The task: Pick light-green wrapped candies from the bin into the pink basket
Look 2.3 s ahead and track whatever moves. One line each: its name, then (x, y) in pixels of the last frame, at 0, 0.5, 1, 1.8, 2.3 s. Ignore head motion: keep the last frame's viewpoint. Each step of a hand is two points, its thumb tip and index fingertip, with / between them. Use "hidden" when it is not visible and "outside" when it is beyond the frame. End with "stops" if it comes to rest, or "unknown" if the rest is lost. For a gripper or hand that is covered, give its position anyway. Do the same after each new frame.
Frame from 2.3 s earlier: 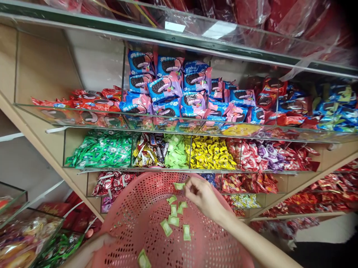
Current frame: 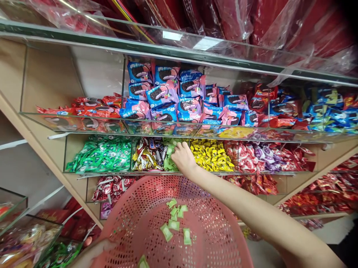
light-green wrapped candy: hidden hidden (175, 174) (171, 192) (169, 201)
left hand: (110, 226)/(119, 225) (110, 227)/(119, 224) (109, 227)/(118, 222) (115, 242)/(118, 239) (116, 243)/(115, 250)
right hand: (175, 156)/(176, 159) (175, 155)/(176, 158) (183, 176)/(183, 181) unknown

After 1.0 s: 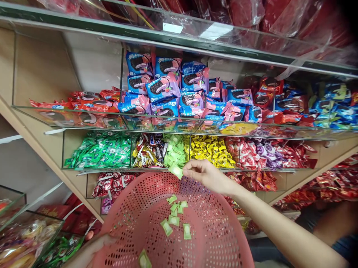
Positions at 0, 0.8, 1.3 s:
light-green wrapped candy: (176, 171) (172, 189) (170, 198)
left hand: (110, 223)/(118, 218) (115, 238)/(119, 235) (117, 239)/(116, 246)

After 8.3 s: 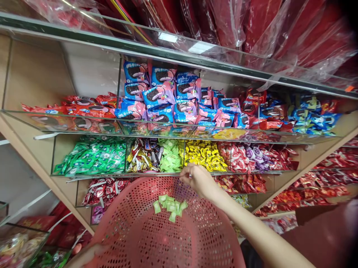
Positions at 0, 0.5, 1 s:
right hand: (184, 179)/(180, 179) (181, 168)/(182, 171) (180, 168)/(181, 170)

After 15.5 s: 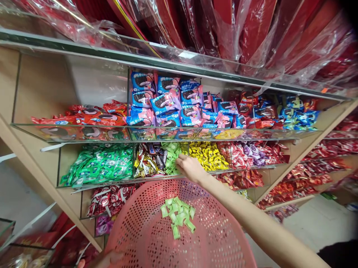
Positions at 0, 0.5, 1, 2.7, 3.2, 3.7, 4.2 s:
pink perforated plastic basket: hidden hidden (177, 231) hidden hidden (178, 223) (177, 226)
right hand: (178, 164)/(179, 166) (192, 172)/(191, 175) (195, 190)/(190, 185) (178, 163)/(179, 165) stops

